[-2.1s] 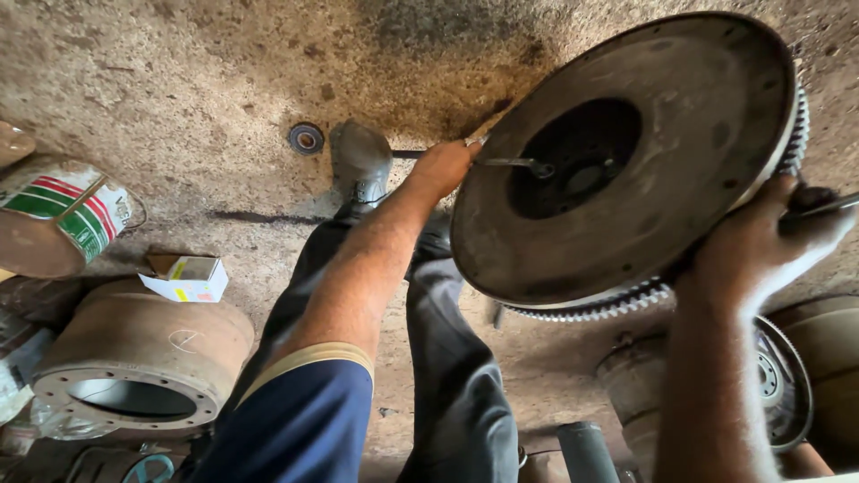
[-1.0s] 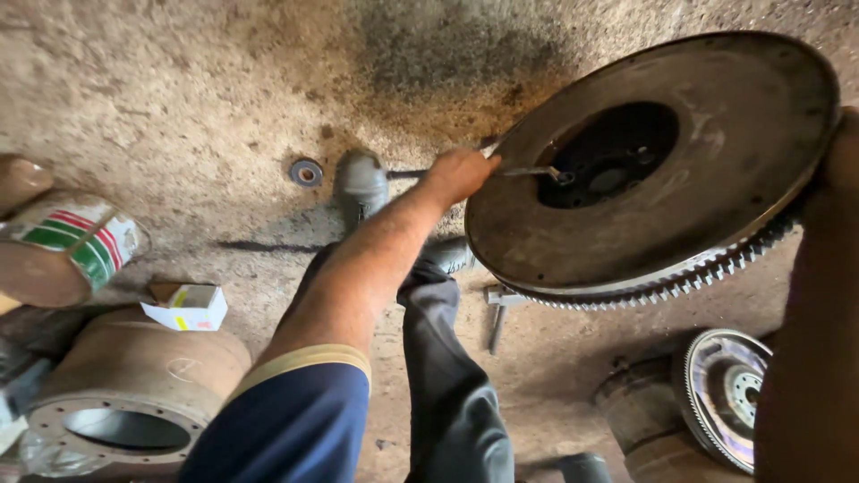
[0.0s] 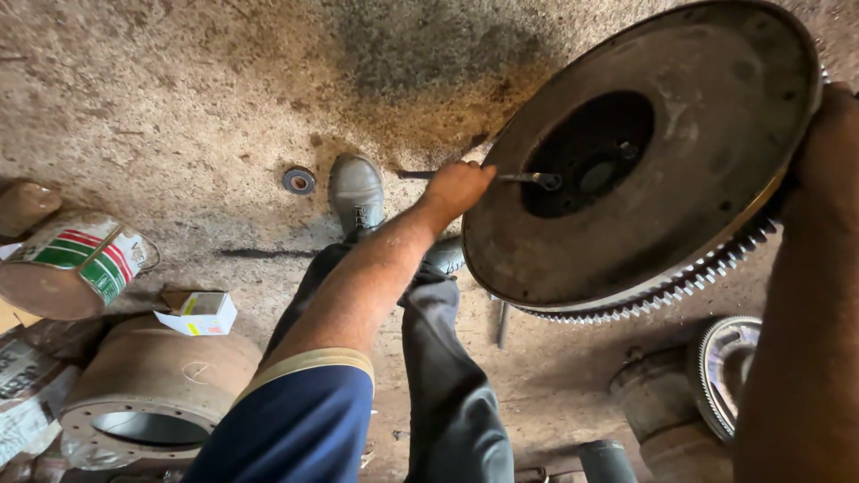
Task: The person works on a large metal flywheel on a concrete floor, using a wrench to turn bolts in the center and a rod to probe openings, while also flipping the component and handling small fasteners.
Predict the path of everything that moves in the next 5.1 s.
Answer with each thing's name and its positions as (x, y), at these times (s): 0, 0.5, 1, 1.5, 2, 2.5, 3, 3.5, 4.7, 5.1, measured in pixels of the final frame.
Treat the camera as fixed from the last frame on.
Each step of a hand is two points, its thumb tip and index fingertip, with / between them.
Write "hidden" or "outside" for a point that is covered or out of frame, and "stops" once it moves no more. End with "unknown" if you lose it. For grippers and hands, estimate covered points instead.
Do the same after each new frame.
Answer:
large toothed metal flywheel: (639, 161) (653, 153) (658, 149) (646, 143) (643, 150) (655, 149) (669, 134) (576, 194) (579, 170) (602, 166)
dark long-handled wrench: (481, 176) (490, 169) (492, 163) (501, 164) (477, 130) stops
shiny silver ring wrench: hidden hidden hidden hidden hidden (798, 308) (708, 252) (711, 232) (740, 89) (777, 27)
left hand: (477, 179)/(483, 175) (487, 173)/(493, 169) (490, 168)/(499, 159) (501, 171)/(509, 163) (496, 194)/(481, 191) (482, 184)/(505, 190) (483, 170)/(508, 175) (457, 262)/(480, 258) (508, 288)/(544, 283) (458, 237)/(455, 253)
right hand: (818, 93)/(775, 90) (826, 84)/(777, 86) (816, 129)/(765, 128) outside/(788, 20) outside/(816, 51) (782, 296)/(748, 284) (660, 266)/(632, 249) (672, 252)/(635, 266) (712, 129)/(741, 135) (769, 118)/(769, 94)

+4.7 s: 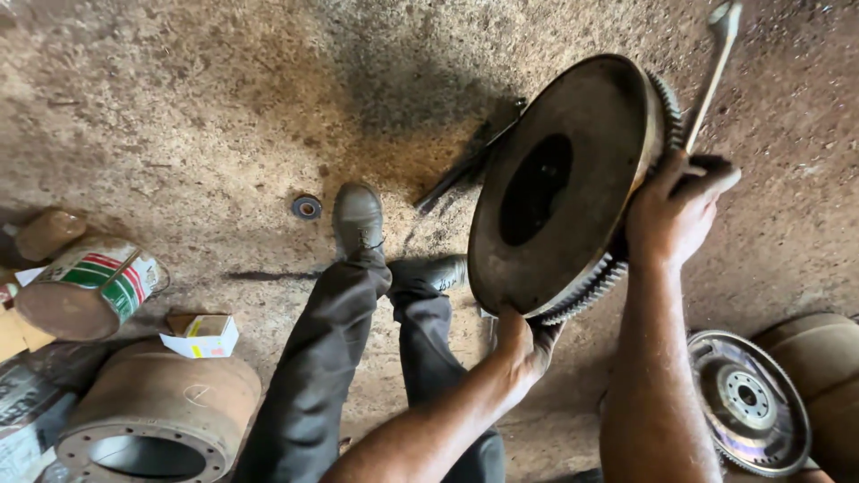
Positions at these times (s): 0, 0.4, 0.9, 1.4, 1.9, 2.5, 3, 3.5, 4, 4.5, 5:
large toothed metal flywheel: (570, 188) (590, 182) (587, 189) (598, 182) (611, 178) (611, 187) (604, 182) (600, 187) (599, 187) (602, 187) (602, 179)
dark long-handled wrench: (470, 160) (470, 160) (470, 160) (470, 160) (460, 154) (458, 159) (484, 159) (477, 207) (488, 196) (488, 191) (472, 184)
shiny silver ring wrench: (698, 121) (719, 73) (716, 86) (736, 80) (747, 63) (741, 69) (736, 63) (733, 66) stops
left hand: (509, 296)/(542, 291) (462, 252)/(459, 267) (471, 251)/(471, 273) (472, 244)/(478, 261) (443, 179)/(442, 164) (446, 176)/(442, 165) (456, 180)/(457, 172) (458, 207)/(462, 196) (465, 198)/(487, 184) (538, 209)/(537, 195) (542, 215)/(555, 202)
right hand: (678, 152)/(702, 158) (719, 142)/(719, 124) (727, 136)/(718, 120) (750, 123)/(740, 102) (766, 120)/(747, 114) (775, 121)/(741, 131) (755, 130)/(733, 123) (746, 132)/(719, 130) (746, 141)/(718, 150) (752, 140)/(716, 144) (743, 124)/(739, 105)

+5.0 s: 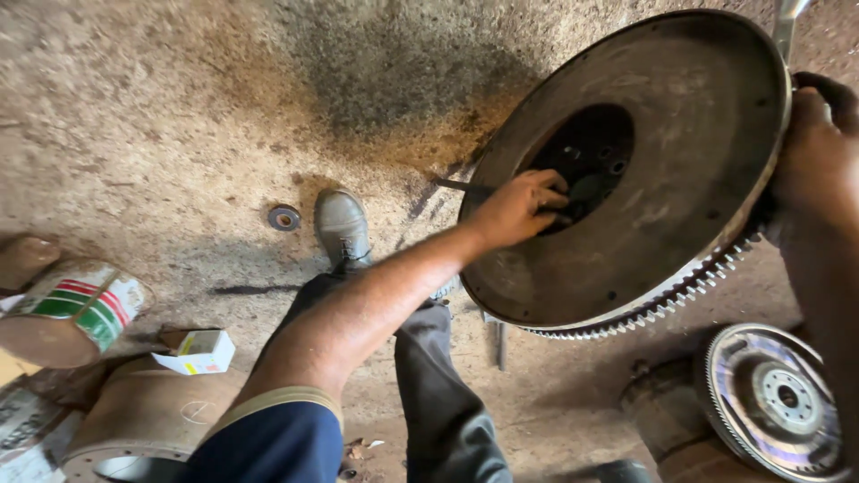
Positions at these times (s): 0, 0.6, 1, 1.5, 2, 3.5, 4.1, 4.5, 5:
large toothed metal flywheel: (623, 172) (597, 172) (601, 177) (611, 185) (631, 186) (710, 195) (734, 190) (728, 183) (737, 179)
shiny silver ring wrench: (785, 30) (769, 58) (798, 50) (777, 70) (773, 78) (544, 236) (535, 219) (523, 219) (528, 221)
left hand: (553, 218)/(567, 202) (531, 199)/(550, 186) (545, 200)/(552, 187) (555, 212)/(566, 198) (627, 157)/(591, 126) (725, 199)/(722, 114) (753, 193)/(758, 107) (742, 193)/(750, 99) (725, 204)/(768, 113)
right hand: (805, 97)/(799, 73) (748, 85)/(745, 76) (745, 78)/(754, 72) (731, 107)/(744, 94) (732, 105)/(744, 102) (540, 250)/(554, 225) (530, 234)/(539, 214) (516, 234)/(525, 216) (523, 230)/(526, 219)

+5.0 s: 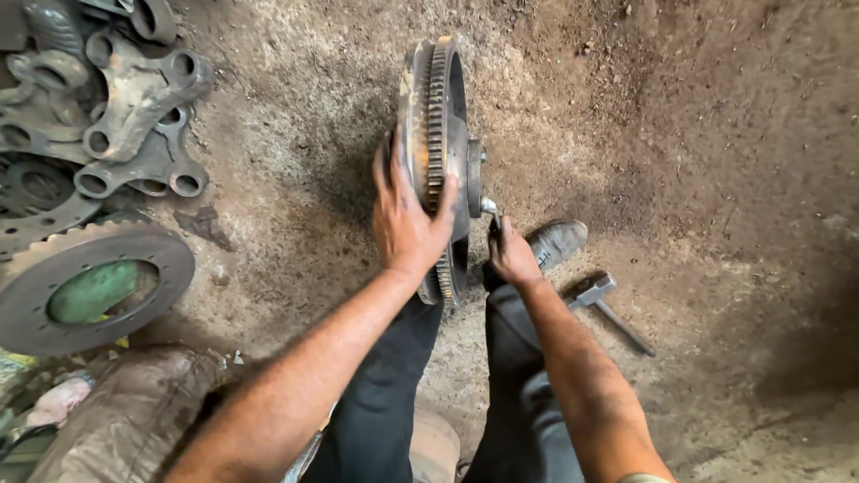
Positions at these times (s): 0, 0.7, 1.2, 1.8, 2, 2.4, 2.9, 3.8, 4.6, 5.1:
large toothed metal flywheel: (435, 164) (424, 151) (421, 151) (419, 150) (413, 145) (416, 139) (418, 145) (418, 150) (415, 148) (420, 154)
shiny silver ring wrench: (497, 225) (496, 207) (490, 223) (515, 239) (513, 249) (497, 216) (495, 222) (492, 255) (497, 234) (502, 219)
left hand: (454, 177)/(396, 129) (445, 187)/(408, 140) (437, 191)/(408, 145) (438, 196)/(412, 149) (438, 195)/(412, 148) (438, 190)/(408, 141) (438, 193)/(408, 146) (438, 194)/(411, 146) (432, 190)/(406, 143) (440, 188)/(411, 144)
right hand: (492, 236)/(499, 223) (500, 207)/(498, 233) (490, 228)/(481, 256) (519, 245)/(510, 274) (512, 254)/(515, 265) (487, 229)/(496, 225) (486, 244)/(496, 224) (488, 232)/(486, 259) (492, 239)/(499, 243) (486, 242)/(506, 225)

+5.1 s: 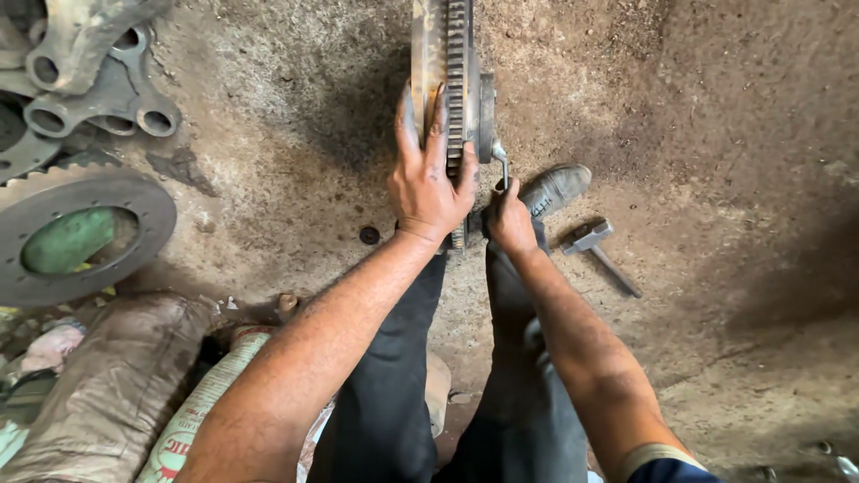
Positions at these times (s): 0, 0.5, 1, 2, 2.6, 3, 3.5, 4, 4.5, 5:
shiny silver ring wrench: (506, 177) (507, 219) (507, 196) (509, 184) (503, 215) (535, 201) (512, 180) (512, 213) (515, 189) (512, 177)
right hand: (489, 201)/(510, 183) (492, 197)/(498, 219) (499, 205)/(509, 201) (500, 202)/(513, 191) (499, 191)/(503, 219) (520, 203)/(523, 225) (505, 193)/(514, 188) (503, 205)/(510, 222) (506, 202)/(515, 201) (502, 191)/(510, 185)

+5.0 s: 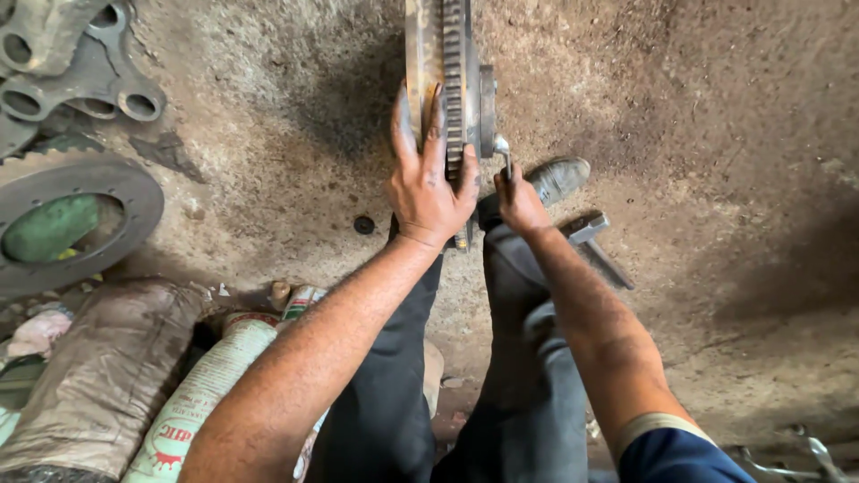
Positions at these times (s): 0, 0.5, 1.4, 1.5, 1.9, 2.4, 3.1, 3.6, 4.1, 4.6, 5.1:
large toothed metal flywheel: (444, 99) (444, 102) (438, 100) (439, 103) (445, 110) (444, 105) (441, 109) (446, 106) (441, 93) (439, 84) (445, 80)
shiny silver ring wrench: (507, 164) (511, 176) (502, 191) (501, 185) (504, 143) (511, 164) (504, 179) (507, 181) (503, 201) (510, 217) (504, 223)
right hand: (497, 178)/(505, 172) (499, 184)/(505, 177) (497, 205)/(505, 205) (493, 200)/(503, 192) (493, 173)/(502, 161) (505, 186)/(511, 176) (498, 202)/(509, 189) (498, 206)/(507, 192) (499, 218)/(497, 237) (539, 248)/(523, 274) (557, 278)/(541, 245)

